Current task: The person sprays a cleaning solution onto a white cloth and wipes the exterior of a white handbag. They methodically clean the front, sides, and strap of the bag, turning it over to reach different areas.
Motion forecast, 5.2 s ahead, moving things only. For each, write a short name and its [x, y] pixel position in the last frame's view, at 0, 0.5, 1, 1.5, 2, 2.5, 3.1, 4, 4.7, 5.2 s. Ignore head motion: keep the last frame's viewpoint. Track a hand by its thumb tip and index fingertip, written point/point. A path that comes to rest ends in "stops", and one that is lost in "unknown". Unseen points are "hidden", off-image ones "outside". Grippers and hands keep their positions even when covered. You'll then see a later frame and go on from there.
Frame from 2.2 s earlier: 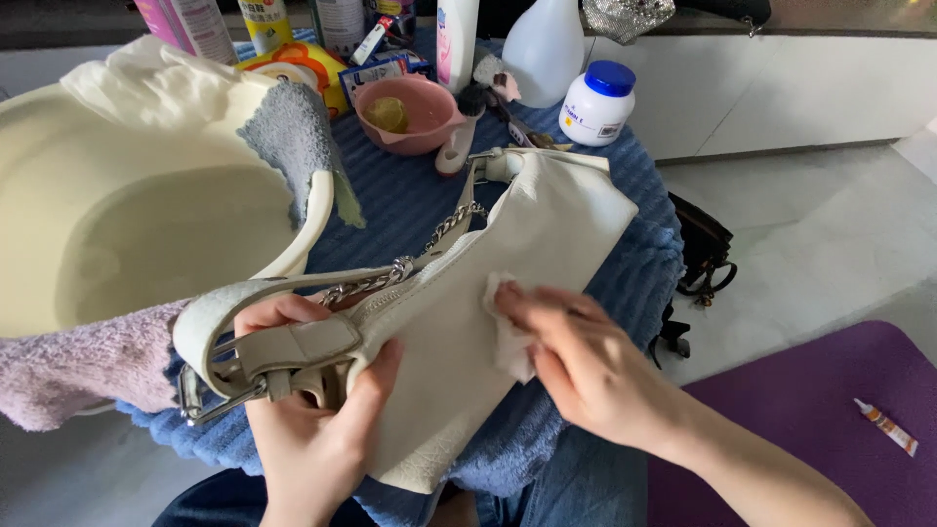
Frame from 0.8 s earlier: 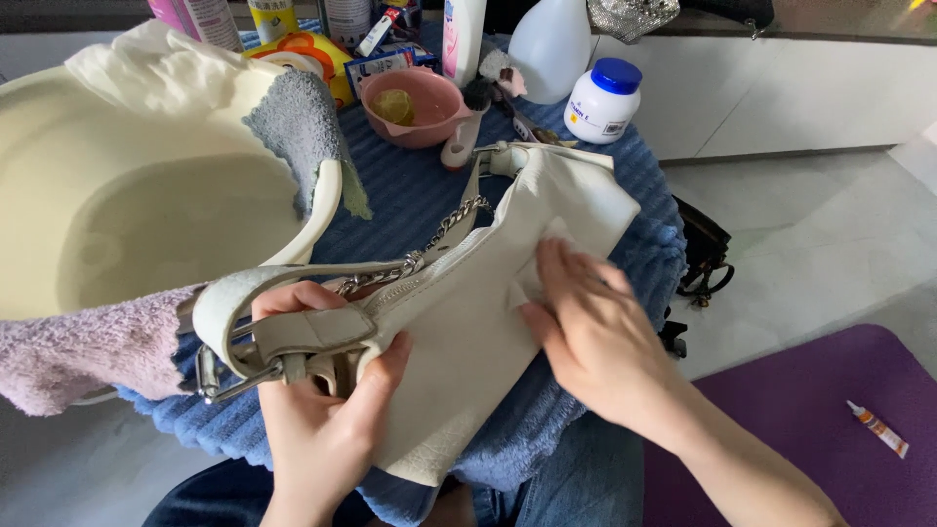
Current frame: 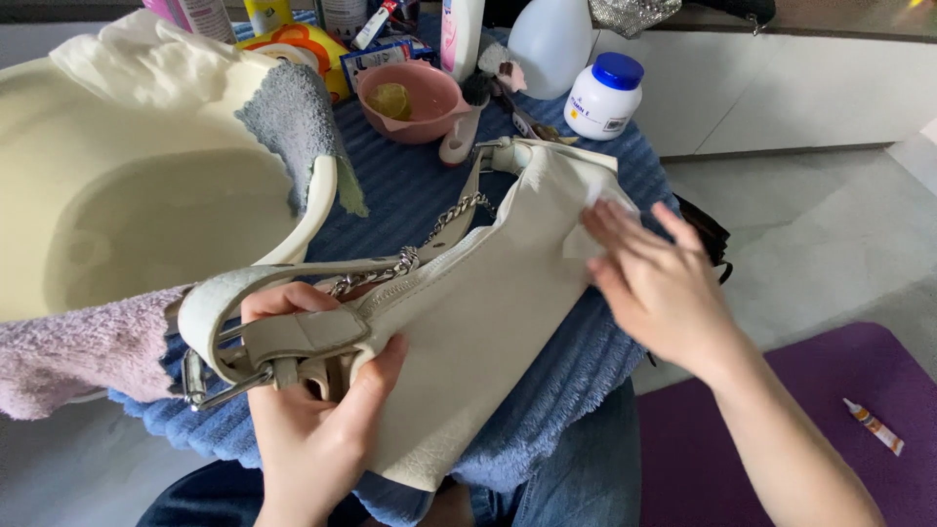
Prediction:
white leather handbag: [471, 310] [472, 309] [472, 308] [472, 309] [470, 309] [469, 308] [476, 305] [468, 304] [467, 293] [473, 291]
small white wiping cloth: [593, 222] [569, 271] [573, 280] [597, 260] [624, 215] [544, 333] [439, 432] [400, 400] [429, 341] [388, 368]
left hand: [391, 338]/[324, 314] [392, 336]/[327, 317] [383, 330]/[314, 313] [383, 334]/[312, 316] [382, 333]/[315, 317] [381, 333]/[312, 314] [381, 330]/[319, 316] [342, 306]/[338, 296] [351, 315]/[350, 300] [343, 318]/[346, 293]
right hand: [592, 259]/[577, 219] [595, 289]/[573, 296] [596, 313]/[565, 292] [619, 257]/[591, 251] [639, 215]/[621, 218] [547, 349]/[542, 345] [421, 499]/[406, 486] outside/[393, 401] outside/[416, 348] outside/[386, 331]

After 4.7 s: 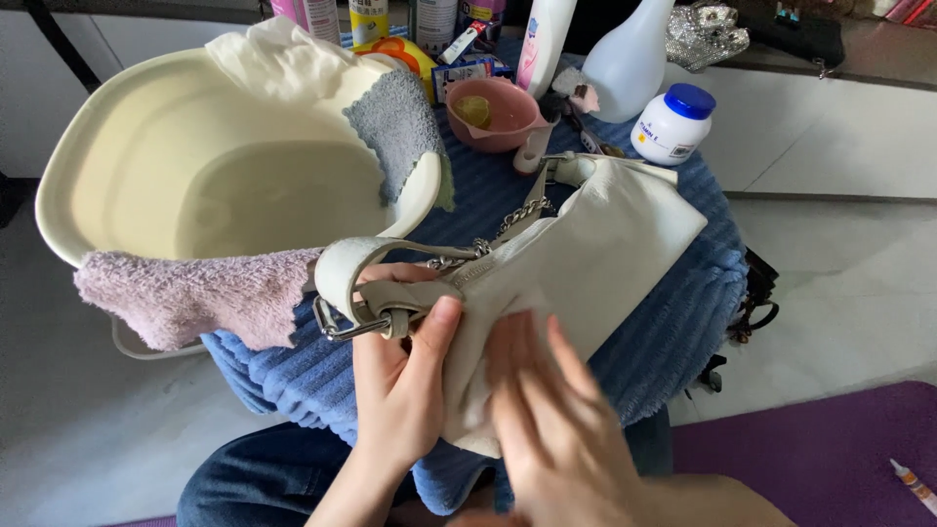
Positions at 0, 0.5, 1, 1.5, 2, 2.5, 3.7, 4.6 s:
small white wiping cloth: [505, 329] [466, 349] [553, 263] [480, 367] [597, 252] [567, 332] [617, 189] [538, 329]
left hand: [440, 297]/[436, 285] [432, 299]/[432, 279] [442, 305]/[437, 286] [429, 302]/[426, 285] [447, 311]/[439, 287] [458, 319]/[452, 292] [451, 325]/[441, 303] [436, 303]/[437, 287]
right hand: [458, 493]/[490, 336] [433, 501]/[466, 317] [517, 365]/[548, 233] [487, 511]/[470, 354] [561, 342]/[581, 249] [551, 479]/[559, 319] [607, 224]/[599, 174] [524, 480]/[534, 315]

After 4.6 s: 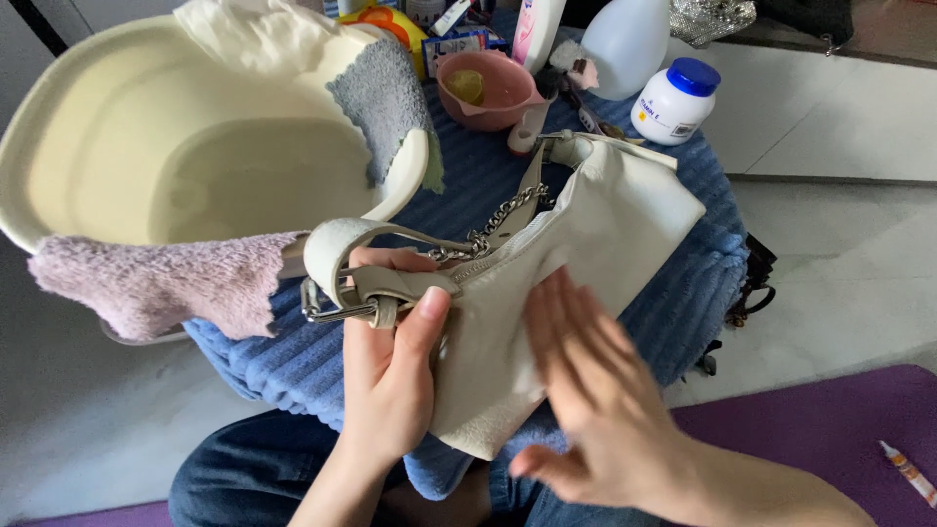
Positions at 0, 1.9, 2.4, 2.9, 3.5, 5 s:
white leather handbag: [539, 278] [915, 182] [903, 182] [701, 239] [582, 270] [603, 279]
small white wiping cloth: [534, 315] hidden hidden hidden [810, 129] [499, 381]
left hand: [427, 288]/[428, 271] [783, 244]/[789, 40] [813, 185]/[813, 29] [655, 139]/[591, 183] [572, 169]/[544, 145] [515, 459]/[419, 314]

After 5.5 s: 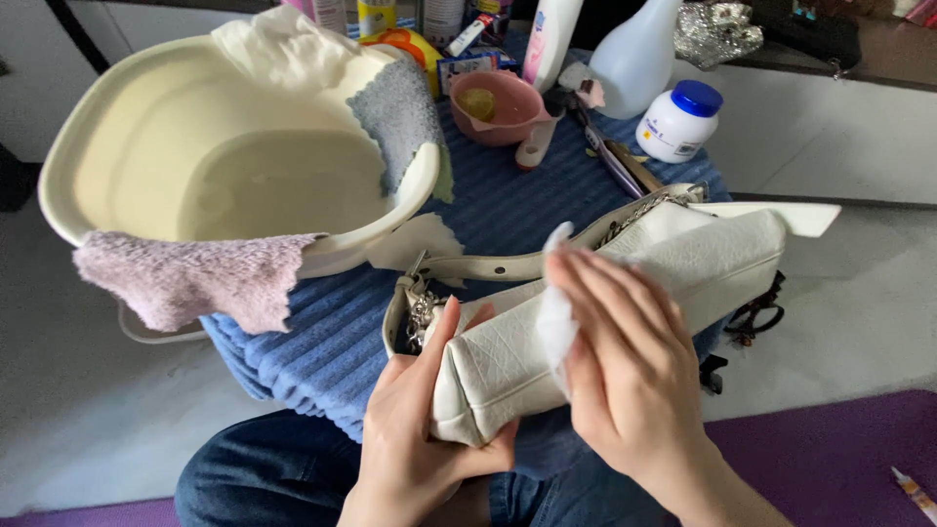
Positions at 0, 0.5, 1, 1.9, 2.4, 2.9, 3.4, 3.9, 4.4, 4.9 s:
white leather handbag: [586, 307] [600, 305] [581, 321] [583, 325] [584, 326] [591, 335] [588, 326] [582, 326] stops
small white wiping cloth: [556, 310] [501, 355] [605, 316] [673, 259] [559, 345] [713, 262] [564, 325] [652, 269] [704, 262] [703, 276]
left hand: [511, 418]/[446, 305] [518, 463]/[445, 322] [519, 446]/[470, 331] [511, 440]/[479, 379] [520, 434]/[472, 387] [520, 423]/[478, 401] [528, 425]/[474, 399] [531, 425]/[467, 399] [516, 429]/[468, 404] [522, 422]/[469, 406]
right hand: [575, 333]/[556, 258] [530, 426]/[479, 359] [597, 350]/[604, 298] [669, 284]/[668, 237] [570, 365]/[553, 330] [714, 278]/[728, 227] [543, 436]/[555, 324] [648, 299]/[638, 263] [685, 305]/[689, 254] [682, 310]/[689, 259]

